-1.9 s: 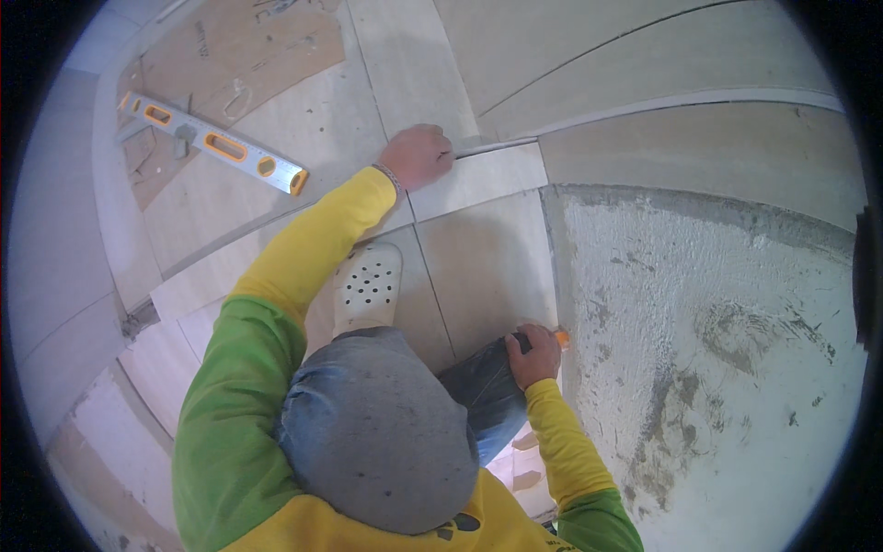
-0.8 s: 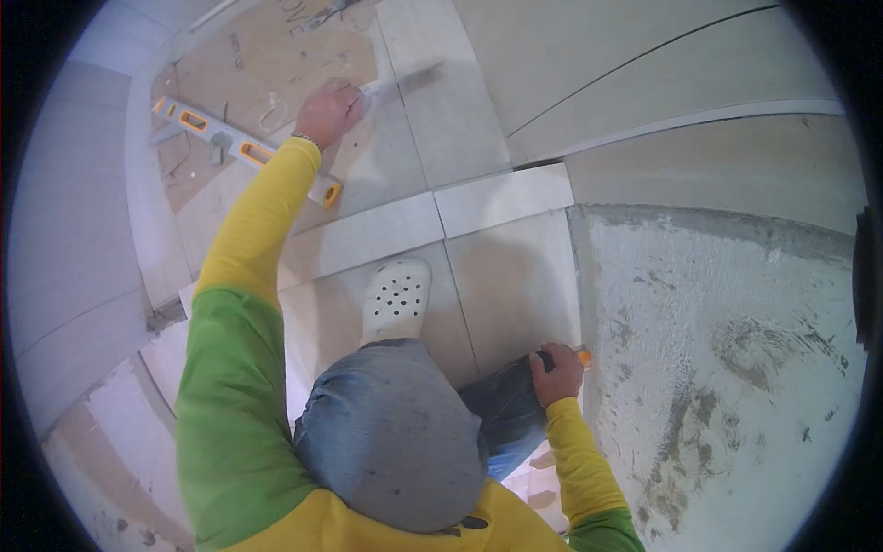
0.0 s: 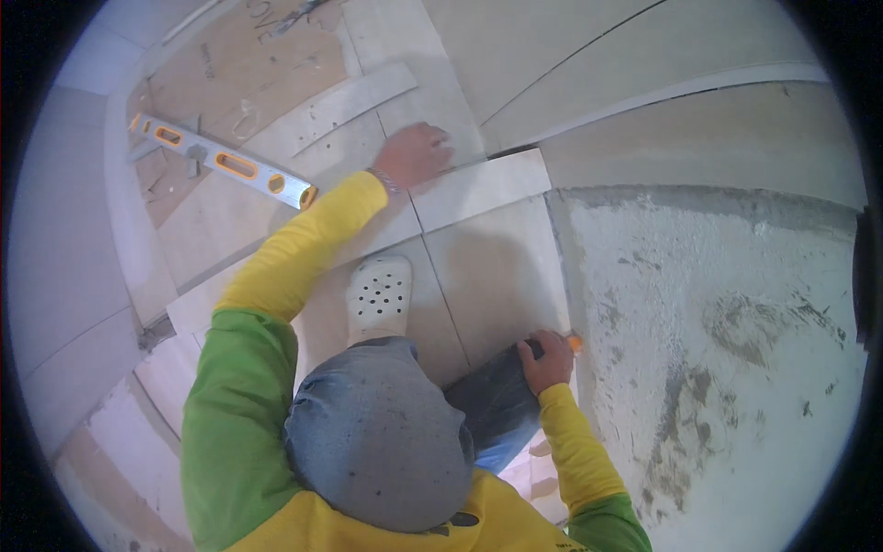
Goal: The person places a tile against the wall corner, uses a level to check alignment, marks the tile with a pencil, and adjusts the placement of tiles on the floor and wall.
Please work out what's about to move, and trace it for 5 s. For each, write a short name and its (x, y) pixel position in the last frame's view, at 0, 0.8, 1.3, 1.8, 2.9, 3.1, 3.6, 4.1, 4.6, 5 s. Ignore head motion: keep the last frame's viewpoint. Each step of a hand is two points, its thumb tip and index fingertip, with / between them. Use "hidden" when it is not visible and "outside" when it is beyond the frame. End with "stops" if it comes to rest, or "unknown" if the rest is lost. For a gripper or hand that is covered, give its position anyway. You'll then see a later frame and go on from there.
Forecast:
wider rectangular off-white tile piece: (481, 189) (482, 186) (488, 177) (184, 226) (160, 323) (175, 297) (156, 317) (198, 178) (378, 118) (399, 130)
left hand: (448, 151)/(442, 142) (477, 159)/(462, 160) (473, 158)/(466, 155) (185, 249)/(184, 236) (160, 331)/(163, 326) (165, 322)/(169, 317) (167, 324)/(165, 322) (186, 190)/(194, 188) (360, 106)/(358, 103) (375, 118)/(373, 115)
right hand: (524, 342)/(534, 334) (523, 339)/(533, 332) (524, 339)/(534, 330) (536, 330)/(538, 318) (551, 328)/(559, 313) (553, 333)/(560, 320) (538, 337)/(545, 329) (535, 340)/(552, 330) (530, 339)/(544, 331) (529, 339)/(544, 330)

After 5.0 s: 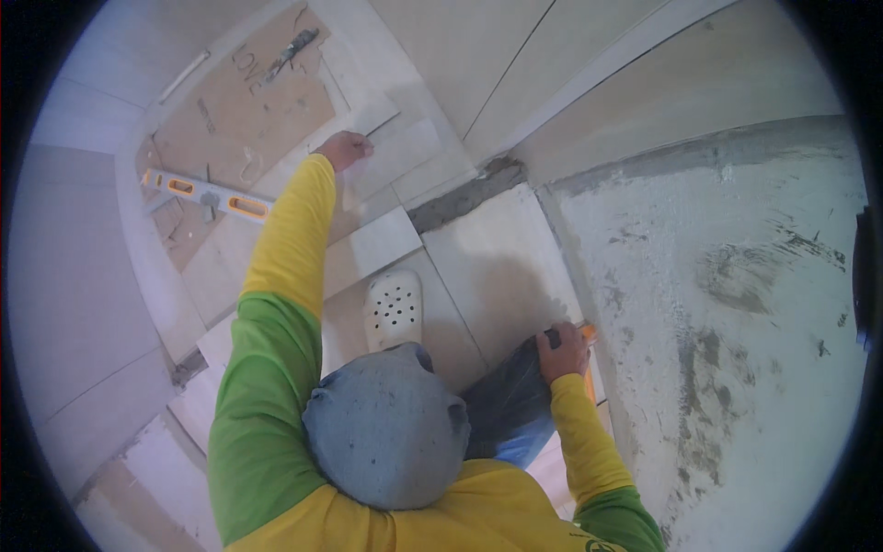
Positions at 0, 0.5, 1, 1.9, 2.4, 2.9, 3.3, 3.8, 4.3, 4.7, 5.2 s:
left hand: (370, 148)/(368, 145) (370, 146)/(367, 144) (370, 142)/(364, 140) (411, 344)/(419, 329) stops

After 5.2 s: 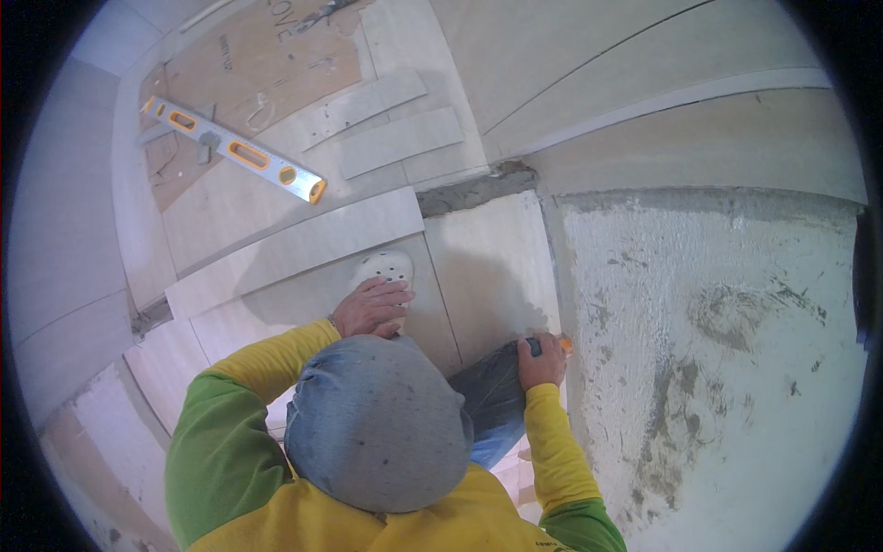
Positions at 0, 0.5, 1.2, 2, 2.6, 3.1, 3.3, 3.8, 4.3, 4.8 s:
narrow off-white tile strip: (363, 106) (363, 106) (363, 106) (363, 106) (363, 106) (363, 106) (360, 102) (349, 83) (304, 84) (302, 85)
left hand: (395, 323)/(403, 311) (396, 323)/(403, 311) (396, 324)/(402, 311) (397, 325)/(403, 311) (398, 324)/(406, 309) (398, 216)/(398, 200) (366, 118)/(354, 93) (349, 99)/(339, 68) (316, 96)/(305, 67) (326, 104)/(310, 71)

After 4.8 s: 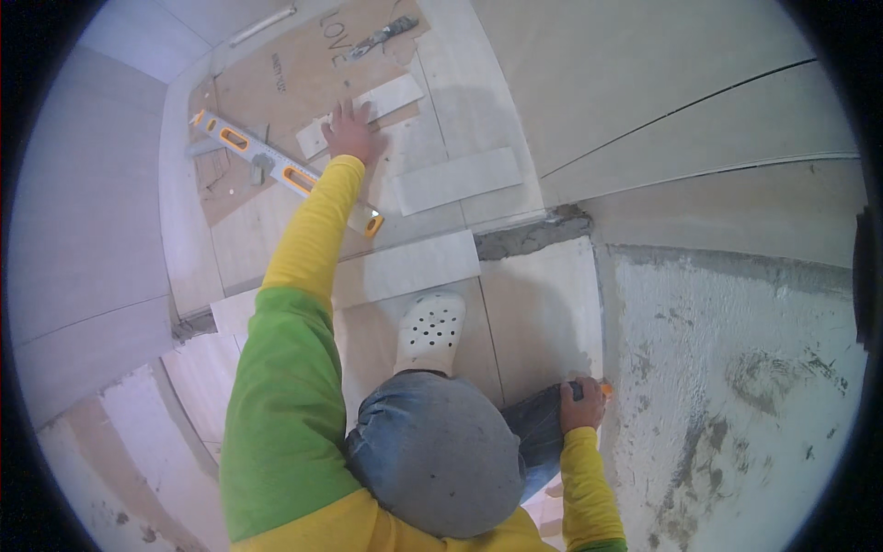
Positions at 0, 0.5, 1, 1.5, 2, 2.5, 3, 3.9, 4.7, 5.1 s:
wider rectangular off-white tile piece: (458, 181) (458, 181) (462, 176) (447, 147) (431, 136) (450, 169) (445, 156) stops
left hand: (379, 135)/(363, 100) (404, 140)/(402, 110) (455, 195)/(453, 159) (444, 134)/(449, 137) (406, 113)/(448, 120) (453, 156)/(434, 131) (450, 177)/(435, 144) (475, 361)/(473, 350) (471, 360)/(468, 351) (468, 360)/(468, 351)

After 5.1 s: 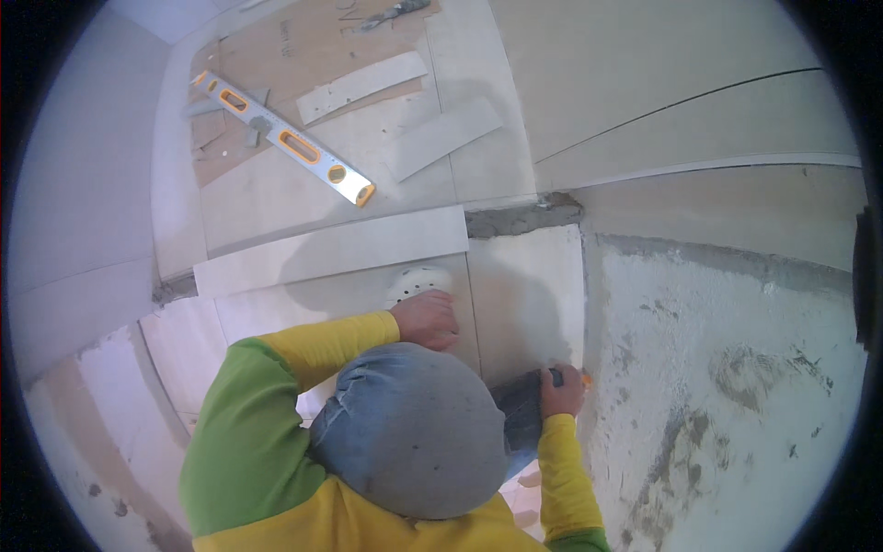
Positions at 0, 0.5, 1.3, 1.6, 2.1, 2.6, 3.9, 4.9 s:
left hand: (452, 337)/(453, 329) (459, 333)/(460, 326) (449, 335)/(453, 327) (451, 337)/(456, 326) (453, 338)/(454, 329) (453, 336)/(454, 328) (445, 328)/(452, 321) (487, 433)/(525, 419)
right hand: (547, 370)/(559, 365) (549, 369)/(557, 362) (546, 369)/(559, 366) (546, 370)/(558, 364) (548, 369)/(559, 365) (546, 370)/(558, 364) (505, 447)/(512, 447) (487, 430)/(509, 438)

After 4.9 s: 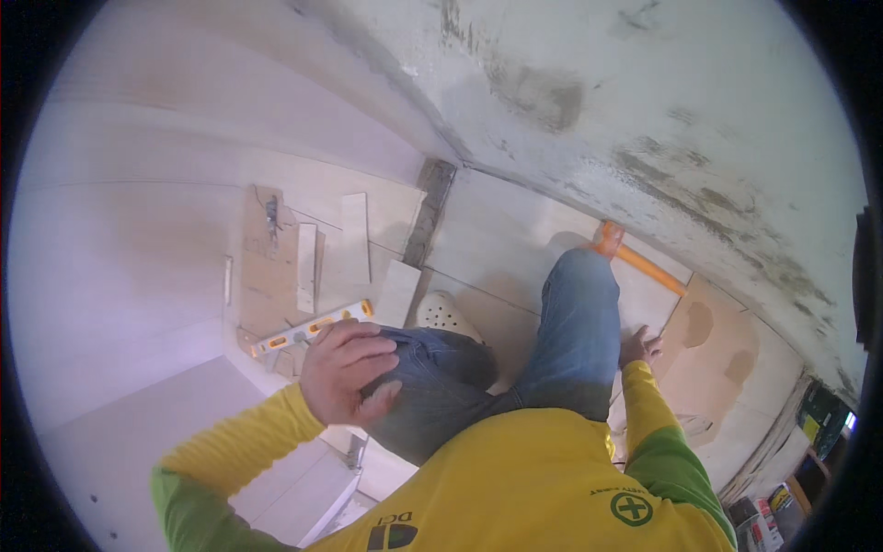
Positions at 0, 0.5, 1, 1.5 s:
left hand: (390, 383)/(391, 362) (362, 372)/(383, 350) (418, 389)/(430, 375) (362, 419)/(384, 379)
right hand: (618, 339)/(647, 324) (612, 350)/(648, 325) (604, 288)/(622, 283) (424, 457)/(444, 447)

